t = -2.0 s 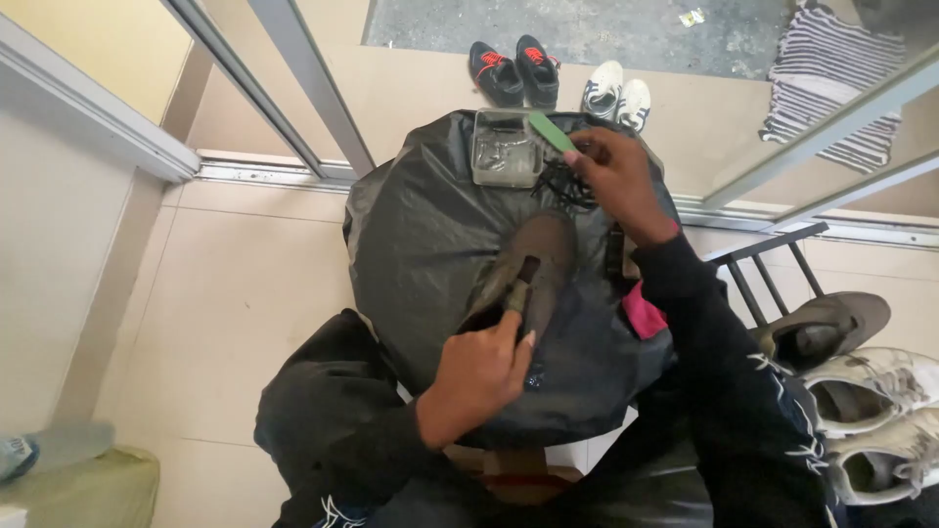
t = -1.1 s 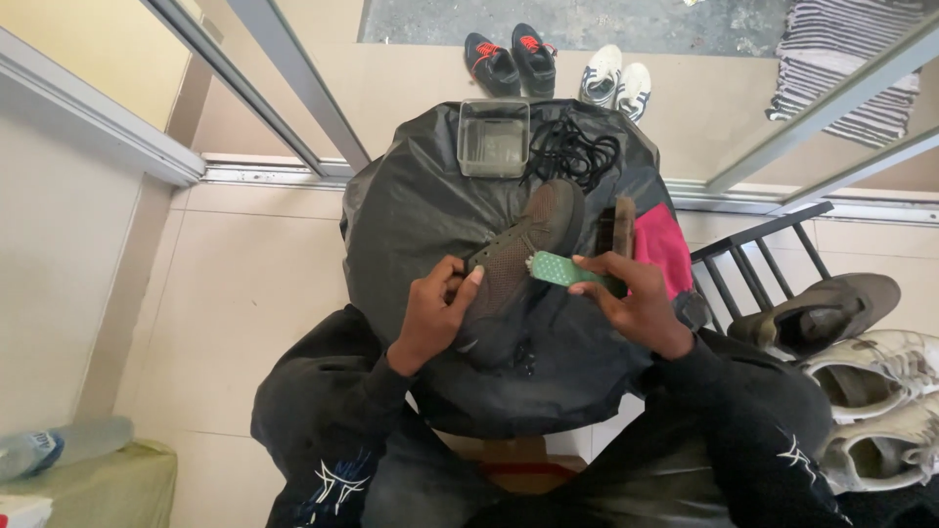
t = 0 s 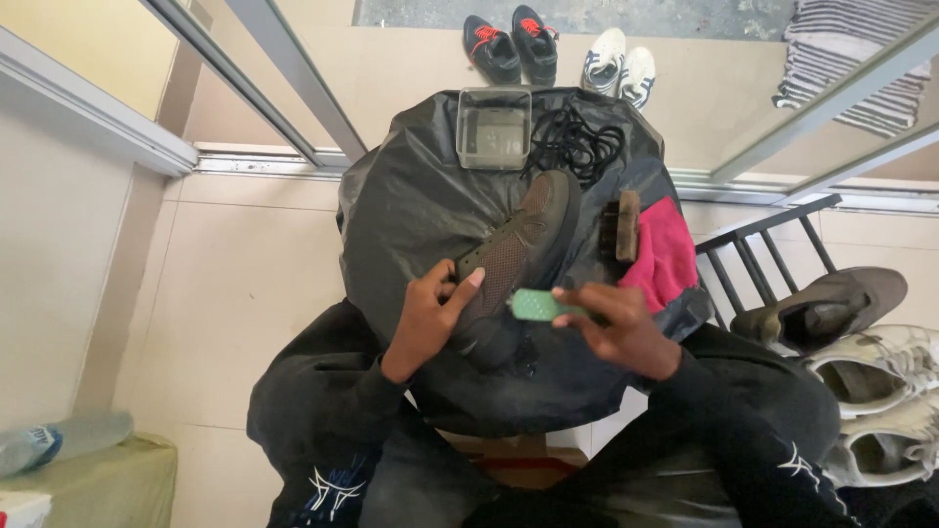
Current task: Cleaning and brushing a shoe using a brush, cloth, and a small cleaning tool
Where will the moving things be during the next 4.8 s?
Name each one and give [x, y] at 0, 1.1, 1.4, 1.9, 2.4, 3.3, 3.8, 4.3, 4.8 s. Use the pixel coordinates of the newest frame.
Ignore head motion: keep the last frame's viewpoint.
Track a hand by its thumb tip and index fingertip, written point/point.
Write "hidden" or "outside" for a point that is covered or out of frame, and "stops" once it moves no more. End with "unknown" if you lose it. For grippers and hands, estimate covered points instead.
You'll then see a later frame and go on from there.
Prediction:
small green scrub brush: [544, 307] [572, 256] [587, 238] [568, 263] [557, 289] [576, 263] [557, 289] [572, 271] [549, 306]
left hand: [470, 275]/[464, 291] [474, 272]/[464, 306] stops
right hand: [551, 323]/[555, 304] [585, 277]/[591, 254] [595, 257]/[604, 238] [581, 281]/[588, 261] [564, 299]/[568, 282] [586, 283]/[593, 264] [563, 304]/[571, 287] [578, 290]/[585, 268] [556, 317]/[565, 303]

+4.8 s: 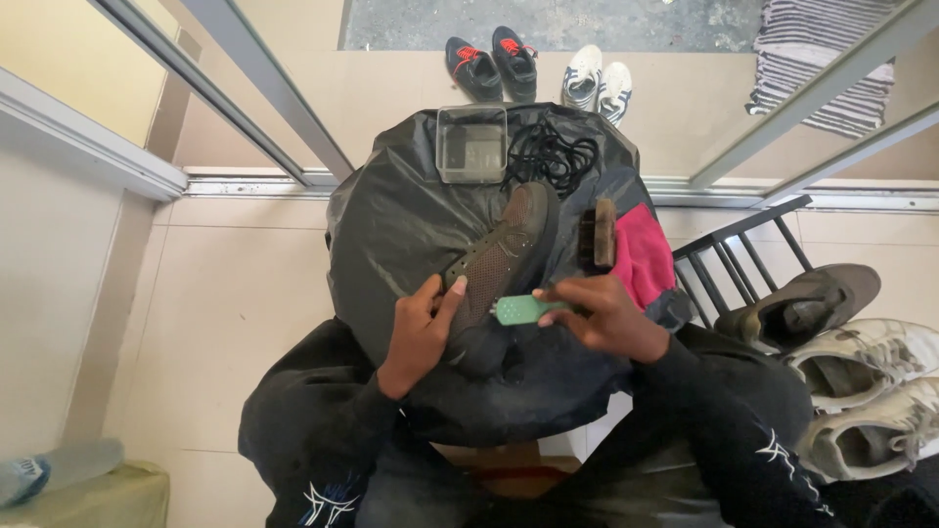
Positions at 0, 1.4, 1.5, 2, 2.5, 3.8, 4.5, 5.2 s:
small green scrub brush: [527, 309] [500, 341] [524, 304] [513, 345] [539, 307] [498, 356] [563, 247] [543, 277]
right hand: [533, 319]/[542, 306] [517, 345]/[515, 338] [538, 312]/[541, 301] [520, 352]/[527, 338] [548, 318]/[557, 306] [509, 365]/[510, 352] [572, 266]/[579, 249] [549, 289]/[556, 271]

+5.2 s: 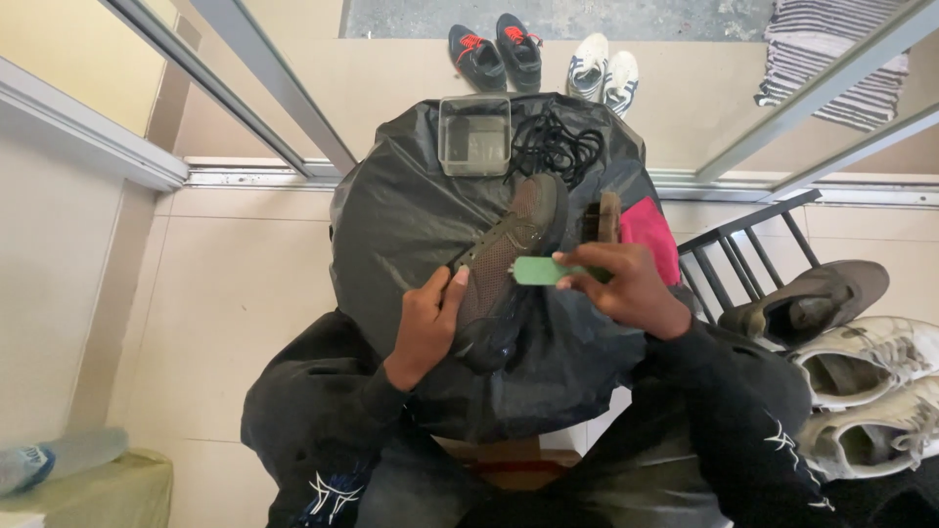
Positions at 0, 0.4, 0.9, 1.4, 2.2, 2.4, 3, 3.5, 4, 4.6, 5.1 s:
brown mesh sneaker: [505, 267] [508, 265] [511, 268] [511, 267] [517, 269] [486, 259] [491, 250] [480, 253] [476, 257] [484, 258] [489, 259]
small green scrub brush: [546, 271] [564, 223] [537, 247] [546, 242] [646, 197] [649, 196] [630, 196] [519, 121] [471, 126] [578, 245] [573, 250]
left hand: [458, 268]/[455, 305] [467, 269]/[458, 306] [472, 273]/[468, 305] [476, 275]/[474, 303] [478, 311]/[477, 294] [459, 294]/[458, 283] [461, 269]/[465, 259] [450, 283]/[464, 274] [443, 289]/[454, 279] [482, 271]/[441, 266] [484, 260]/[464, 257]
right hand: [552, 284]/[559, 265] [574, 243]/[578, 226] [553, 261]/[556, 246] [560, 258]/[567, 242] [651, 215]/[667, 190] [650, 214]/[670, 190] [630, 214]/[645, 186] [525, 138]/[531, 111] [482, 138]/[494, 123] [576, 263]/[582, 229] [574, 263]/[581, 243]

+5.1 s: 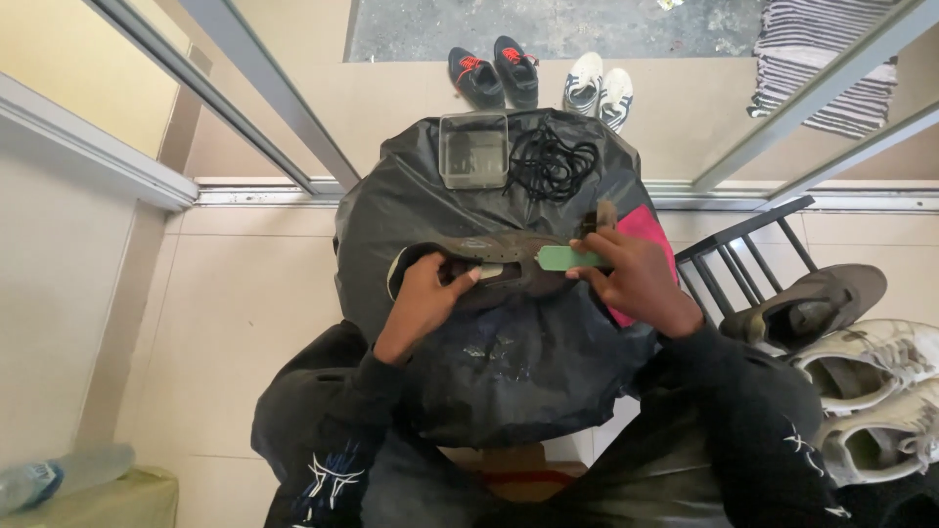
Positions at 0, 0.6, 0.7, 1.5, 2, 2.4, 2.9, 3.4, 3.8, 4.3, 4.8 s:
small green scrub brush: [568, 258] [550, 276] [555, 262] [515, 272] [494, 278] [493, 289] [517, 264] [509, 265] [534, 251] [533, 279] [538, 289]
left hand: [482, 269]/[463, 267] [466, 289]/[466, 278] [468, 288]/[471, 274] [474, 262]/[476, 249] [464, 256]/[472, 251] [463, 256]/[474, 253] [469, 252]/[480, 249] [469, 252]/[478, 267] [468, 257]/[479, 258] [496, 295]/[493, 252] [484, 293]/[480, 242]
right hand: [569, 271]/[575, 252] [551, 288]/[558, 269] [557, 277]/[563, 258] [516, 289]/[522, 269] [499, 296]/[504, 275] [487, 309]/[495, 280] [509, 280]/[523, 258] [504, 283]/[516, 257] [526, 264]/[541, 243] [524, 295]/[531, 270] [538, 300]/[542, 284]

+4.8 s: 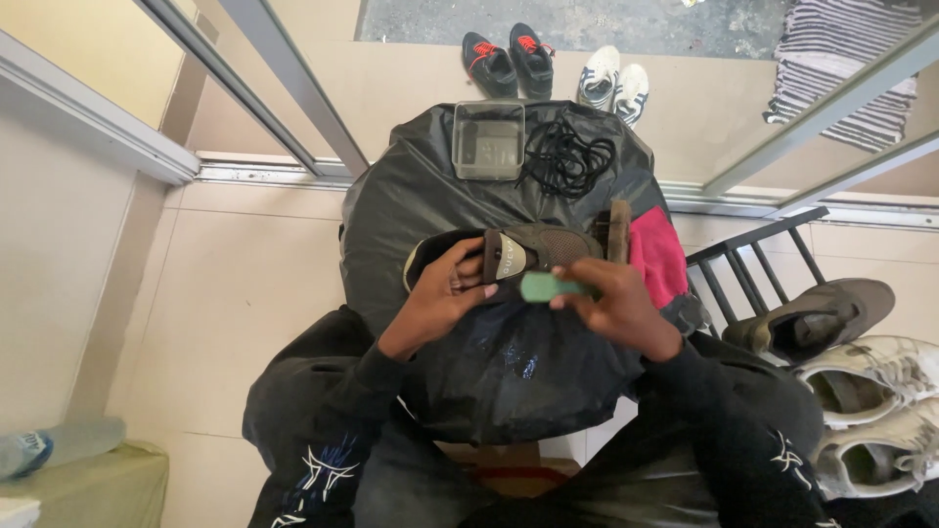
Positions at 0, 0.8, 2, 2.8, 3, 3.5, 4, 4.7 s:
brown mesh sneaker: [503, 260] [503, 260] [502, 261] [502, 261] [504, 261] [502, 261] [509, 279] [533, 293]
small green scrub brush: [550, 287] [518, 299] [556, 275] [563, 278] [573, 244] [569, 251] [600, 246] [628, 265]
left hand: [494, 289]/[493, 235] [495, 283]/[498, 233] [482, 264]/[490, 238] [515, 285]/[494, 236] [513, 285]/[493, 239] [486, 229]/[497, 262] [516, 254]/[484, 282] [537, 299]/[509, 280]
right hand: [549, 299]/[554, 283] [518, 307]/[528, 300] [560, 281]/[567, 271] [567, 280]/[577, 270] [575, 256]/[584, 244] [569, 264]/[580, 245] [597, 262]/[610, 238] [621, 279]/[636, 246]

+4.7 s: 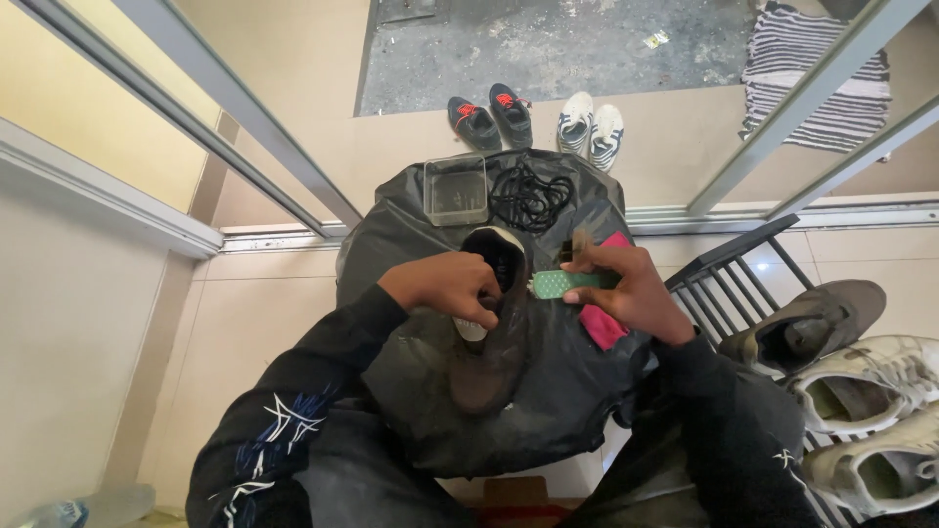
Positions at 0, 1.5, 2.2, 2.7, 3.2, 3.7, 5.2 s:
brown mesh sneaker: [490, 320] [465, 310] [462, 309] [459, 309] [459, 309] [463, 309] [461, 290]
small green scrub brush: [563, 285] [504, 292] [495, 319] [507, 310] [499, 338] [481, 367] [493, 339]
left hand: [493, 325]/[468, 310] [486, 276]/[489, 285] [485, 278]/[486, 286] [482, 279]/[483, 287] [484, 279]/[484, 285] [485, 282]/[485, 287] [479, 259]/[479, 257]
right hand: [559, 298]/[568, 267] [506, 301]/[513, 290] [505, 324]/[505, 315] [511, 316]/[515, 309] [499, 346]/[510, 333] [484, 374]/[490, 361] [500, 348]/[504, 333]

